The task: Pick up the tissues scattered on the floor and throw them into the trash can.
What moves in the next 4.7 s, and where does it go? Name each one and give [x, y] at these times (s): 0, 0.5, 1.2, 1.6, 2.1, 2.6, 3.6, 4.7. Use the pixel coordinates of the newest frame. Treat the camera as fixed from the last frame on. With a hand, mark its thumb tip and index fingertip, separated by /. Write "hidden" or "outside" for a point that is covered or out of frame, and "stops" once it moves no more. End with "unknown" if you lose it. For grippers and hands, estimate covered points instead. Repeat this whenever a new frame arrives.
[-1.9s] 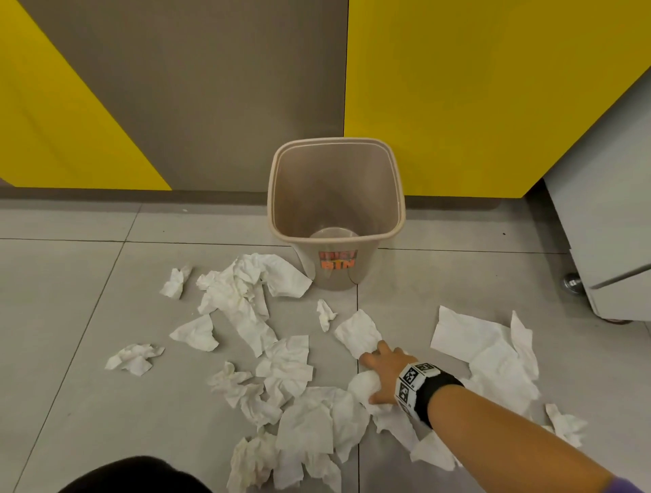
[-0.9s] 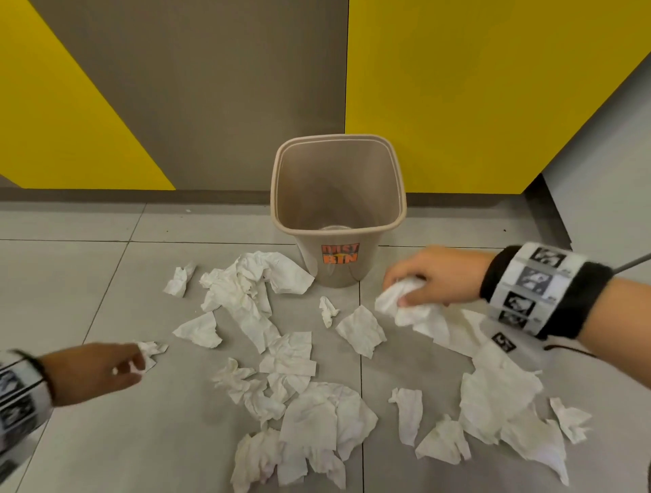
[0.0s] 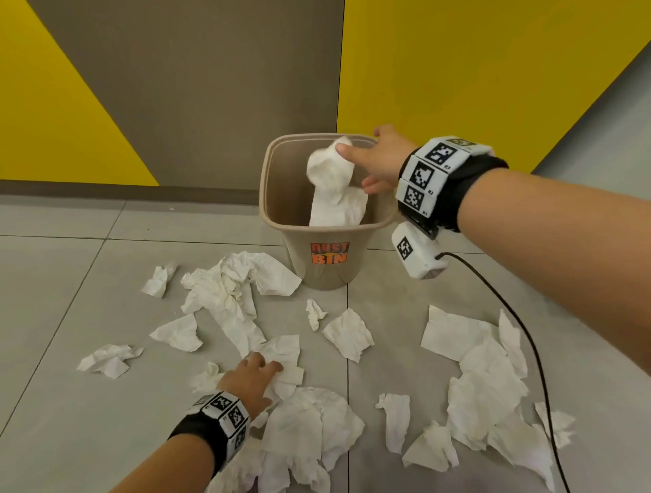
white tissue: [336, 188] [332, 224] hidden hidden hidden hidden hidden hidden
small white tissue: [283, 384] [285, 382] [303, 183] [315, 217] hidden hidden hidden hidden
large white tissue: [311, 425] [311, 425] [295, 445] [297, 427] [346, 229] [341, 199] hidden hidden
wrinkled white tissue: [283, 354] [283, 354] [283, 354] [283, 354] [283, 354] [293, 370] [318, 227] hidden
squarish white tissue: [349, 334] [349, 334] [349, 334] [349, 334] [349, 334] [349, 334] [346, 331] [336, 290]
left hand: [271, 397]/[280, 362] [275, 363]/[276, 361] [282, 170]/[274, 166] [293, 191]/[289, 157] [234, 360]/[236, 353] [289, 388]/[295, 340] [312, 238]/[329, 223] [232, 304]/[234, 269]
right hand: [336, 143]/[369, 132] [356, 365]/[345, 347] [336, 446]/[312, 431] [335, 423]/[296, 402] [378, 230]/[367, 226] [351, 199]/[348, 138] [369, 356]/[354, 334] [351, 292]/[349, 296]

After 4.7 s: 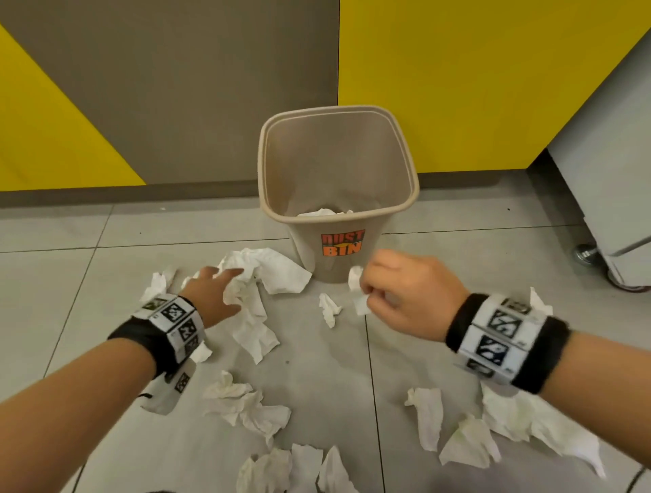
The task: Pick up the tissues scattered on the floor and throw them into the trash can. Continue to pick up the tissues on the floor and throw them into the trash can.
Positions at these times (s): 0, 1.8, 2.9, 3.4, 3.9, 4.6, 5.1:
large crumpled bunch of tissues: [249, 283] [322, 142] [328, 207] hidden hidden hidden hidden
large white tissue sheets: [509, 401] [497, 344] [393, 259] [324, 166] [351, 187] stops
bunch of narrow white tissues: [321, 471] [321, 471] [321, 471] [324, 489] [329, 483] [327, 148] [321, 196]
pair of white tissues: [451, 432] [451, 432] [451, 432] [451, 432] [451, 432] [427, 420] [425, 425]
left hand: [239, 309]/[237, 270] [294, 151]/[288, 132] [270, 396]/[280, 374] outside/[322, 466] [295, 485]/[309, 473] [311, 180]/[293, 158] [328, 170]/[305, 123]
right hand: [376, 289]/[373, 293] [499, 399]/[473, 319] [389, 242]/[380, 241] [328, 132]/[319, 111] [352, 115]/[352, 121] [409, 427]/[406, 385] [428, 451]/[422, 383]

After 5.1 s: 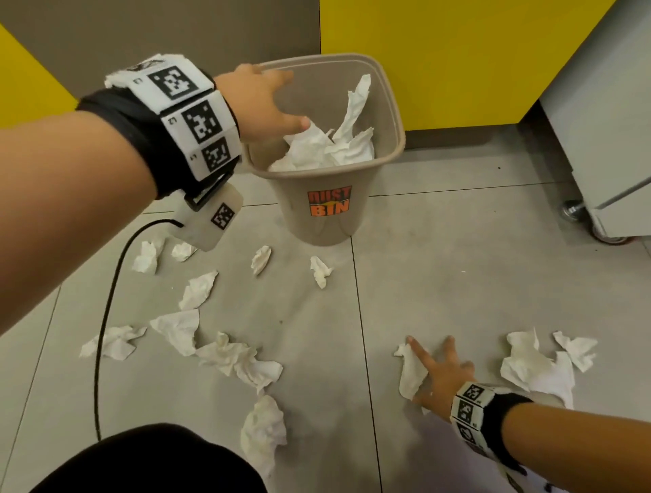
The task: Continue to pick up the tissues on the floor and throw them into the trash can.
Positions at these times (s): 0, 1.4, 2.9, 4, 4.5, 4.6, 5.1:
pair of white tissues: [413, 374] [345, 131] hidden hidden hidden hidden hidden
crumpled white tissue: [251, 367] [275, 408] hidden hidden hidden hidden hidden
pointed white tissue: [536, 368] [536, 368] [542, 374] [498, 341] [474, 249] [466, 237] [403, 107]
small twisted tissue scrap: [320, 270] [320, 270] [320, 270] [320, 270] [329, 288] [329, 291] [315, 168]
left hand: [310, 120]/[286, 71] [266, 422]/[286, 392] [389, 137]/[361, 107] [314, 304]/[319, 285] [313, 303]/[325, 290] [315, 305]/[325, 295] [303, 198]/[319, 188]
right hand: [415, 395]/[410, 336] [337, 111]/[330, 105] [501, 363]/[505, 293] [489, 340]/[485, 329] [464, 267]/[467, 254] [450, 257]/[456, 243] [385, 129]/[385, 105]

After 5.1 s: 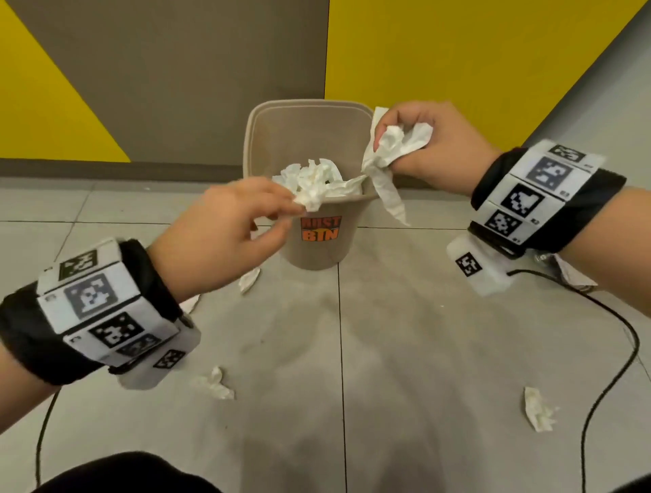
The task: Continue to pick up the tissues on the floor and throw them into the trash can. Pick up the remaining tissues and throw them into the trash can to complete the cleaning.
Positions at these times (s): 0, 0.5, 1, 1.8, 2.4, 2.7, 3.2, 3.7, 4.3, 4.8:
pointed white tissue: [391, 152] [315, 175] [315, 175] [315, 175] [315, 175] [315, 175] hidden hidden hidden hidden
small crumpled tissue: [538, 410] [538, 410] [538, 410] [514, 407] [390, 247] [351, 124] hidden hidden hidden hidden
small tissue scrap: [216, 384] [216, 384] [216, 384] [248, 377] [334, 240] hidden hidden hidden hidden hidden
small rolled tissue wad: [249, 280] [249, 280] [249, 280] [249, 280] [249, 280] [249, 280] [249, 280] [249, 280] [251, 271] [257, 254]
oblong white tissue: [182, 302] [182, 302] [182, 302] [182, 302] [182, 302] [182, 302] [182, 302] [182, 302] [186, 295] [178, 318]
triangular white tissue: [159, 346] [159, 346] [159, 346] [159, 346] [159, 346] [159, 346] [159, 346] [159, 346] [159, 346] [179, 342]
left hand: [295, 222]/[310, 215] [275, 210]/[287, 183] [238, 350]/[232, 331] [255, 378]/[243, 369] [340, 236]/[344, 225] [285, 181]/[300, 143] [165, 259]/[173, 244] [136, 355]/[154, 311] [174, 347]/[198, 303] [178, 335]/[181, 331]
right hand: [373, 169]/[373, 150] [371, 164]/[332, 122] [461, 318]/[456, 299] [514, 401]/[507, 392] [386, 254]/[375, 262] [346, 152]/[331, 124] [276, 210]/[269, 211] [242, 292]/[242, 290] [250, 302]/[240, 288] [253, 288]/[250, 292]

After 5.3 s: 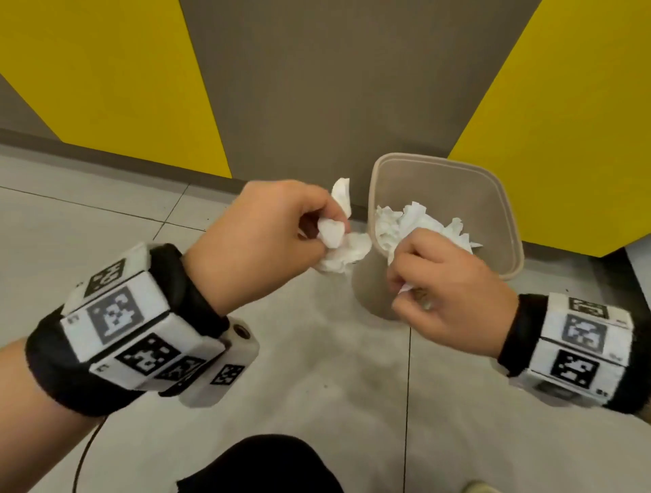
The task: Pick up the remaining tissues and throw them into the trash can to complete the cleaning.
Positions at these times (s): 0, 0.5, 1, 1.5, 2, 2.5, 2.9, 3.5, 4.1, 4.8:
triangular white tissue: [344, 252] [343, 356] [343, 356] [343, 356] [398, 290] [430, 250] [448, 229] stops
crumpled white tissue: [163, 355] [163, 355] [163, 355] [240, 353] hidden hidden hidden hidden hidden hidden
left hand: [322, 237]/[346, 237] [349, 228]/[374, 212] [204, 341]/[187, 310] [294, 353]/[275, 343] unknown
right hand: [404, 290]/[399, 293] [505, 325]/[485, 304] [576, 484]/[545, 467] outside/[532, 476] unknown

